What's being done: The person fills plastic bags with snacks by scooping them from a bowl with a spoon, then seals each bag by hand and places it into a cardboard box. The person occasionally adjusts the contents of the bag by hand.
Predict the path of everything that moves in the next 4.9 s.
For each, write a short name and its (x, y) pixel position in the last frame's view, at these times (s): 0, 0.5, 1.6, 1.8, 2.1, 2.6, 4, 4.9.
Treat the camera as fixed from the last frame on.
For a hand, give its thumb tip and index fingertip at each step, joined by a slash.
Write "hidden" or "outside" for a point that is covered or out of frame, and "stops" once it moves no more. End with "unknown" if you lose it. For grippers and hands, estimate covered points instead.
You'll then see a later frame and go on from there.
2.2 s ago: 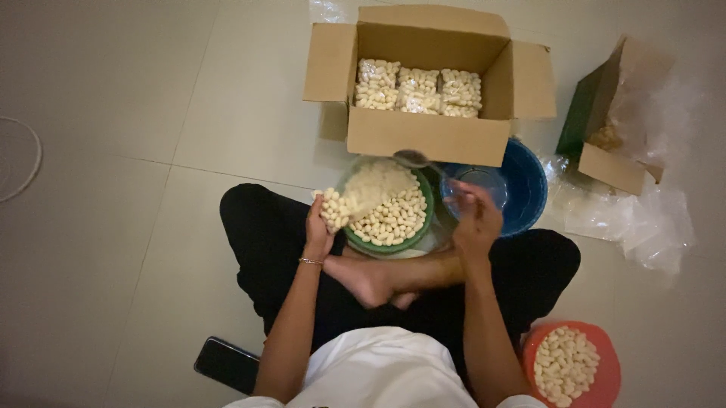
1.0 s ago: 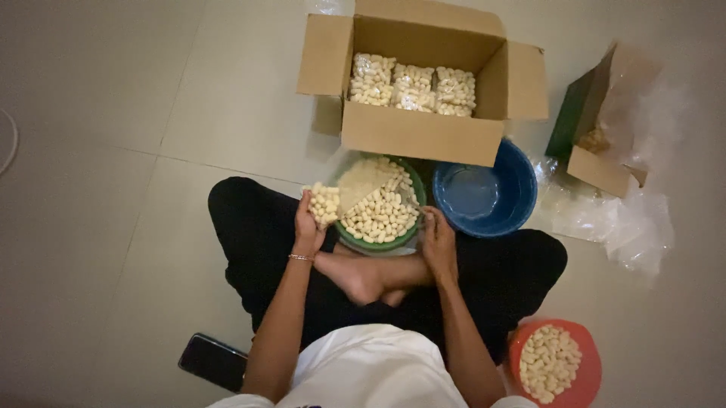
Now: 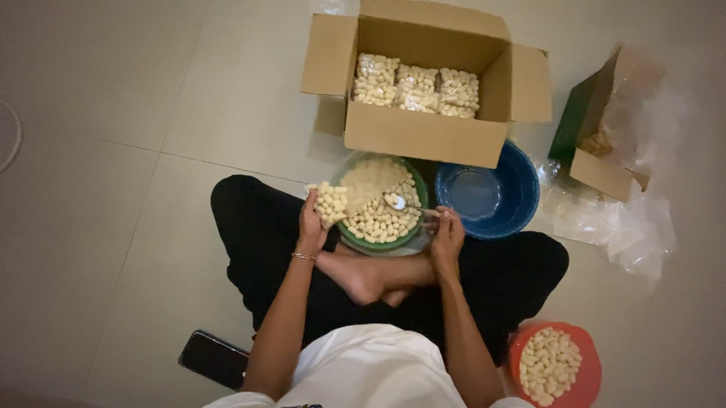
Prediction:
metal spoon: (414, 207) (463, 181) (406, 212) (418, 195) (414, 200) (414, 205) (444, 191) (418, 204)
right hand: (448, 212)/(436, 212) (507, 192)/(493, 187) (428, 223)/(422, 217) (441, 217)/(434, 209) (433, 211)/(425, 204) (441, 210)/(431, 205) (485, 210)/(476, 203) (441, 216)/(433, 210)

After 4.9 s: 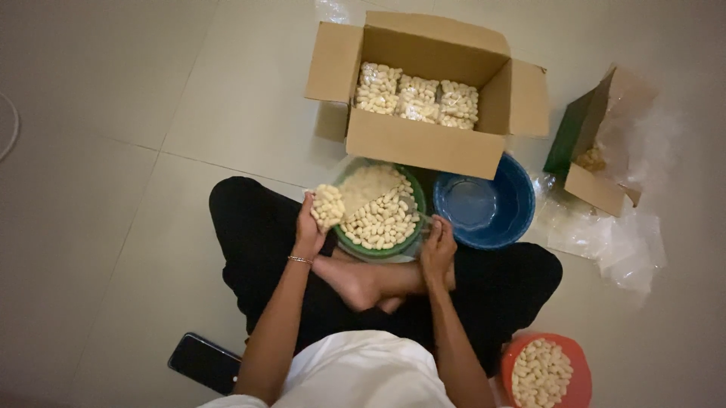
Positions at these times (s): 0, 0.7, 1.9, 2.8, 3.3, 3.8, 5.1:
metal spoon: (417, 212) (417, 215) (442, 209) (444, 182) (395, 224) (403, 205) (413, 209)
left hand: (304, 194)/(322, 190) (307, 194)/(323, 191) (314, 194)/(327, 194) (315, 194)/(326, 192) (327, 201)/(326, 194) (310, 198)/(317, 193) (309, 199)/(318, 191)
right hand: (439, 224)/(432, 218) (447, 222)/(438, 218) (475, 217)/(469, 213) (482, 209)/(473, 202) (419, 233)/(410, 228) (426, 218)/(420, 212) (436, 221)/(430, 215)

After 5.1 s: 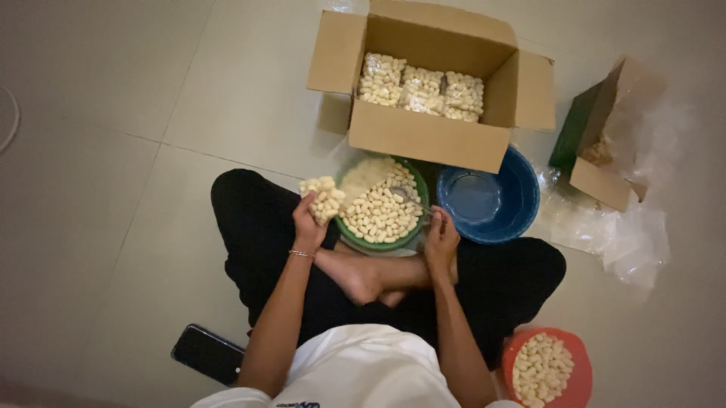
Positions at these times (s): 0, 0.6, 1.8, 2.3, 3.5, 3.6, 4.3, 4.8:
metal spoon: (415, 203) (414, 207) (450, 188) (395, 174) (406, 192) (403, 192) (401, 204) (412, 211)
clear plastic bag of snacks: (340, 188) (344, 190) (357, 195) (360, 193) (345, 190) stops
left hand: (310, 192)/(319, 184) (315, 195)/(321, 190) (335, 196)/(332, 192) (336, 199)/(338, 192) (316, 190)/(332, 182) (318, 191)/(333, 184) (326, 191)/(326, 186) (328, 198)/(325, 190)
right hand: (438, 215)/(432, 209) (438, 213)/(430, 210) (496, 190)/(484, 188) (423, 188)/(418, 182) (429, 206)/(423, 198) (424, 204)/(419, 197) (424, 210)/(415, 206) (439, 214)/(429, 214)

